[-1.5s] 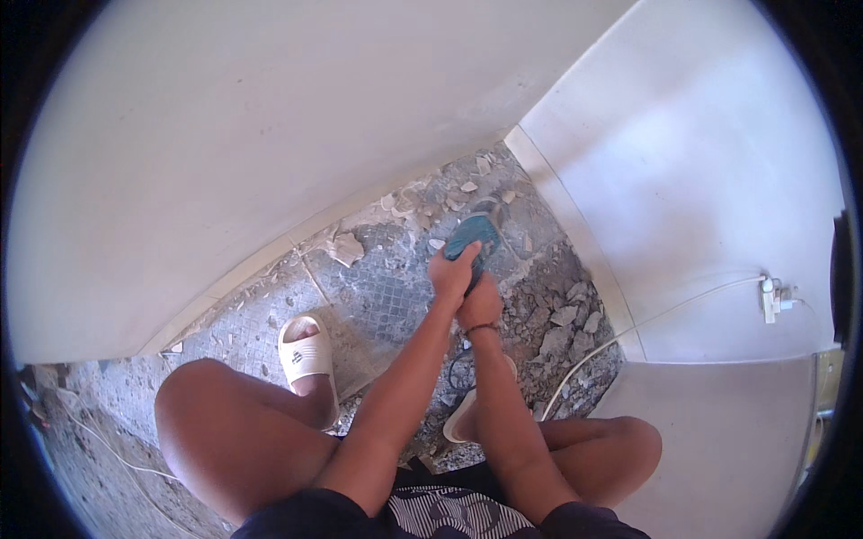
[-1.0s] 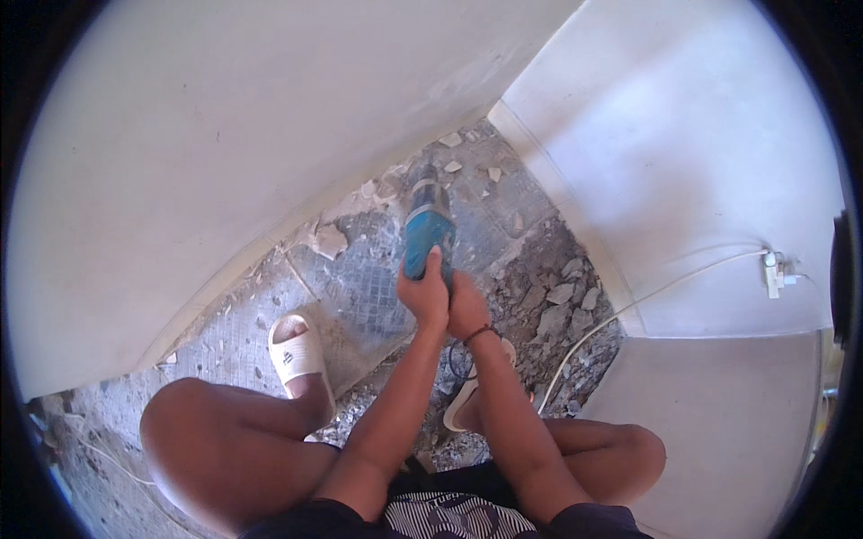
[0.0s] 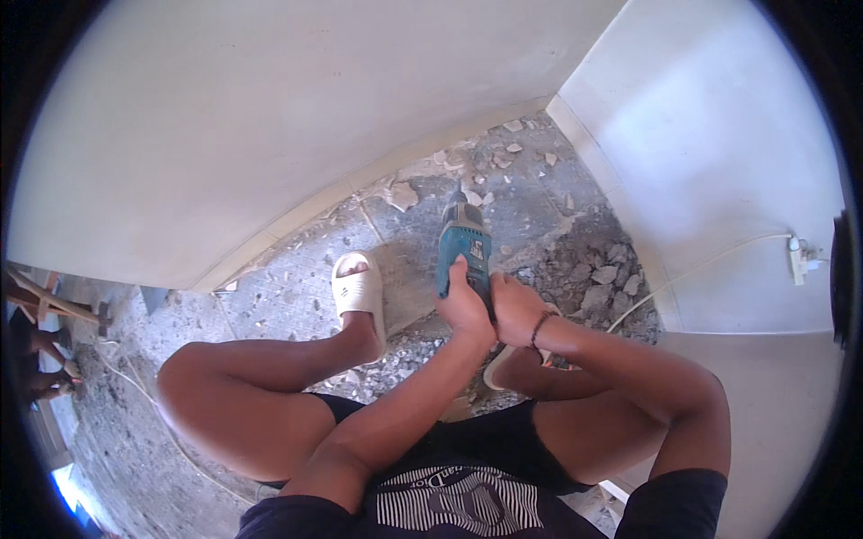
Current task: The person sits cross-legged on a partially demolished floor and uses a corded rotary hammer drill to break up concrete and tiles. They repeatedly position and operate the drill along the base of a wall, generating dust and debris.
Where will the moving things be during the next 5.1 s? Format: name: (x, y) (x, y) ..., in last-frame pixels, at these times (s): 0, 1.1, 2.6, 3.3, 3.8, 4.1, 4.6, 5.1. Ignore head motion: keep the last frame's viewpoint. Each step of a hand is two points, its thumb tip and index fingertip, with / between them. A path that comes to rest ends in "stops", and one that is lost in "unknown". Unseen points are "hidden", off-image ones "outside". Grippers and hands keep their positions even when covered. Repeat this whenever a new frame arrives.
teal corded rotary hammer drill: (464, 247) (383, 230) (414, 241) (400, 239) (402, 239) (406, 229) (403, 212) (410, 212)
left hand: (456, 258)/(467, 260) (351, 228)/(362, 232) (389, 243)/(393, 246) (365, 243)/(376, 245) (369, 244)/(380, 244) (374, 226)/(383, 230) (378, 198)/(383, 205) (389, 198)/(390, 208)
right hand: (486, 320)/(491, 291) (350, 300)/(371, 275) (396, 325)/(415, 289) (380, 315)/(400, 281) (384, 320)/(401, 286) (381, 309)/(403, 271) (371, 282)/(396, 252) (385, 282)/(398, 246)

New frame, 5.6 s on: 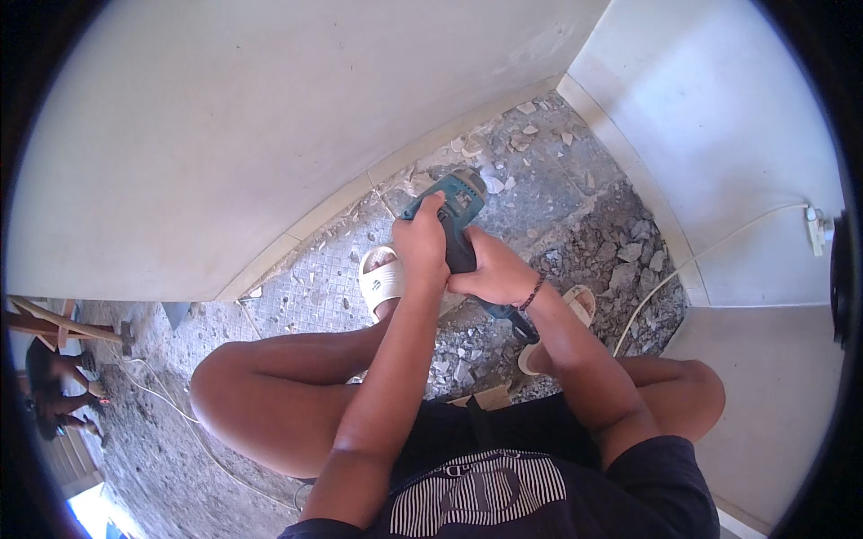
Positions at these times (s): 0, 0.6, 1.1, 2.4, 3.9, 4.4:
teal corded rotary hammer drill: (453, 205) (470, 219) (442, 242) (455, 213) (445, 221) (413, 220)
left hand: (435, 194)/(433, 206) (446, 233)/(455, 236) (423, 258)/(430, 262) (448, 218)/(439, 233) (428, 230)/(439, 233) (382, 229)/(392, 231)
right hand: (449, 282)/(458, 247) (479, 290)/(489, 262) (460, 318)/(468, 289) (484, 288)/(492, 261) (455, 294)/(468, 264) (401, 301)/(412, 269)

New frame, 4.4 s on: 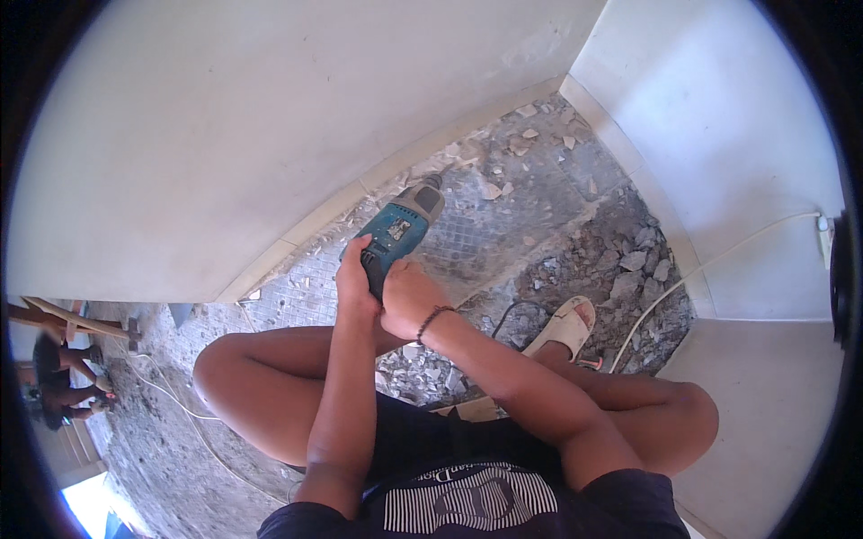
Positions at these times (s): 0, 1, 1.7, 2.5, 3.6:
teal corded rotary hammer drill: (399, 229) (406, 252) stops
left hand: (368, 238)/(379, 239) (373, 273)/(392, 266) (372, 276)/(389, 272) stops
right hand: (385, 310)/(399, 278) (411, 331)/(416, 306) (405, 335)/(415, 307) stops

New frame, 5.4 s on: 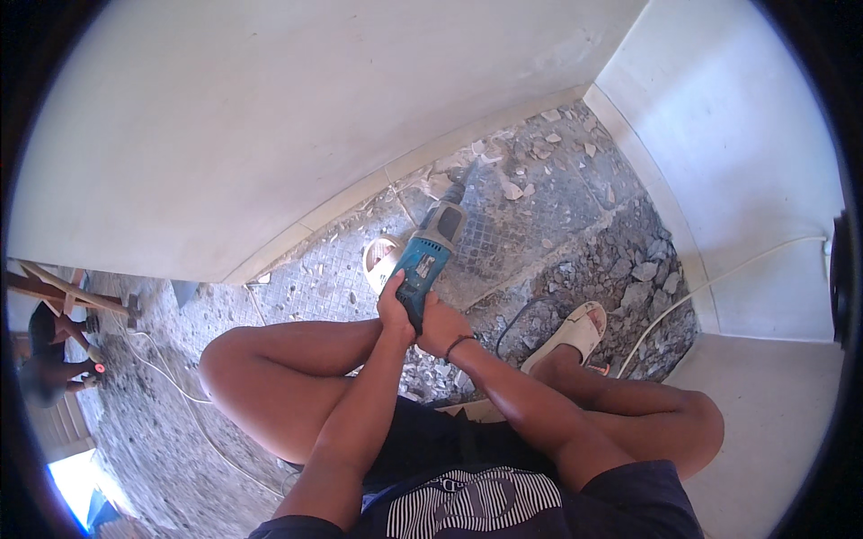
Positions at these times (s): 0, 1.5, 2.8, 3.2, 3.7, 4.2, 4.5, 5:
teal corded rotary hammer drill: (429, 252) (449, 228) (444, 204) (437, 210) (445, 209) (449, 211) stops
left hand: (399, 272)/(409, 273) (430, 238)/(431, 241) (425, 200)/(416, 214) (415, 207)/(412, 222) (422, 208)/(422, 222) (424, 214)/(429, 226) (426, 214)/(427, 222) (423, 223)/(426, 231)
right hand: (417, 331)/(433, 305) (425, 311)/(449, 281) (423, 278)/(447, 251) (418, 285)/(438, 253) (433, 283)/(442, 256) (443, 288)/(450, 263) stops

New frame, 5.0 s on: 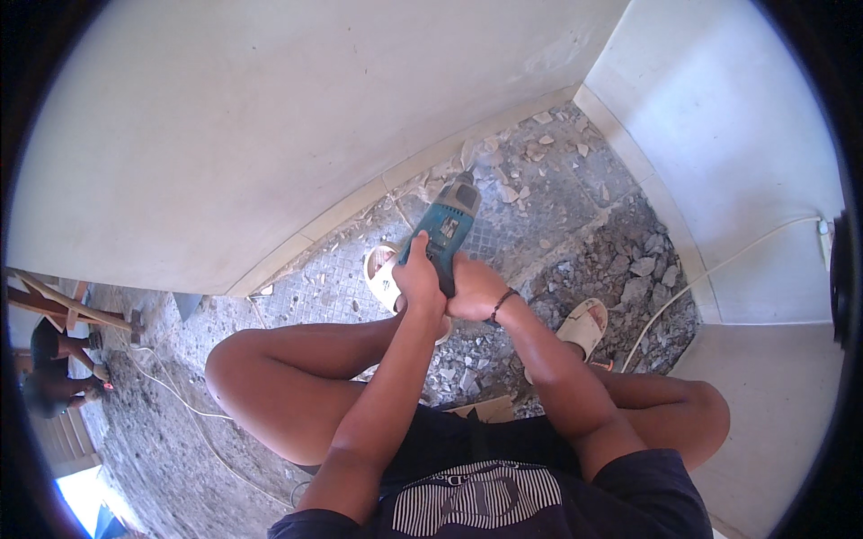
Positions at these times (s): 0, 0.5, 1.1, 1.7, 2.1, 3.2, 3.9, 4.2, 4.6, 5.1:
teal corded rotary hammer drill: (446, 225) (444, 227) (438, 238) (454, 227) (447, 232) (469, 218) (428, 211) (430, 215) stops
left hand: (423, 233)/(426, 241) (419, 234)/(425, 243) (410, 252)/(416, 253) (428, 239)/(432, 246) (425, 245)/(430, 252) (452, 225)/(459, 231) (399, 216)/(403, 223) (401, 224)/(406, 230) (399, 225)/(404, 231) (391, 227)/(401, 230)
right hand: (452, 298)/(457, 273) (446, 300)/(452, 273) (435, 309)/(439, 281) (444, 299)/(457, 270) (450, 313)/(458, 277) (479, 283)/(492, 262) (404, 276)/(422, 253) (411, 283)/(427, 260) (409, 283)/(427, 260) (403, 284)/(418, 261)

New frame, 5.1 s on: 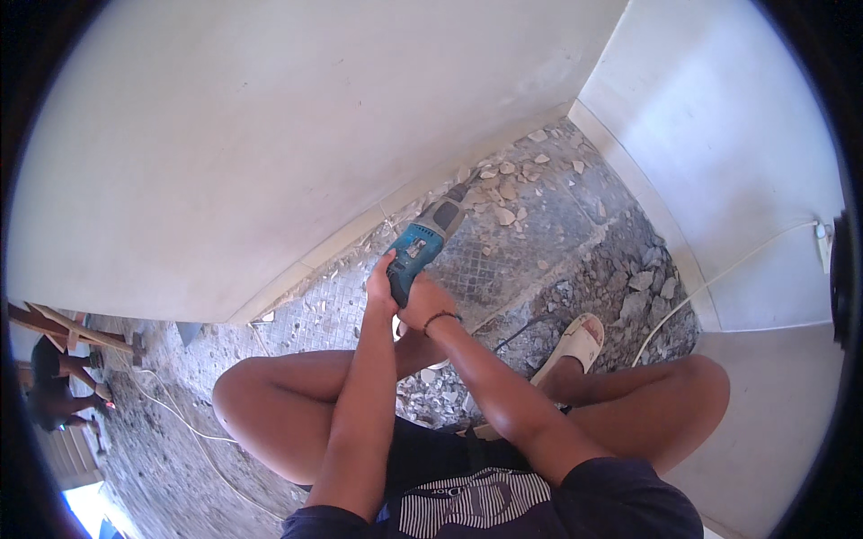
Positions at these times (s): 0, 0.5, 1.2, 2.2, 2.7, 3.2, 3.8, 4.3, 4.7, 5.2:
teal corded rotary hammer drill: (422, 243) (417, 245) (416, 245) (417, 243) (420, 242) (421, 241) (456, 226) (486, 241) (485, 243) (518, 247)
left hand: (389, 253)/(399, 256) (388, 251)/(396, 255) (387, 250)/(397, 254) (388, 250)/(396, 253) (391, 251)/(400, 253) (395, 247)/(403, 250) (442, 223)/(452, 230) (482, 250)/(481, 258) (473, 254)/(474, 259) (522, 261)/(509, 271)
right hand: (403, 310)/(417, 287) (395, 304)/(407, 289) (397, 303)/(408, 288) (395, 304)/(413, 279) (400, 302)/(416, 283) (402, 303)/(419, 280) (471, 294)/(476, 258) (517, 314)/(521, 283) (496, 313)/(504, 282) (543, 310)/(550, 281)

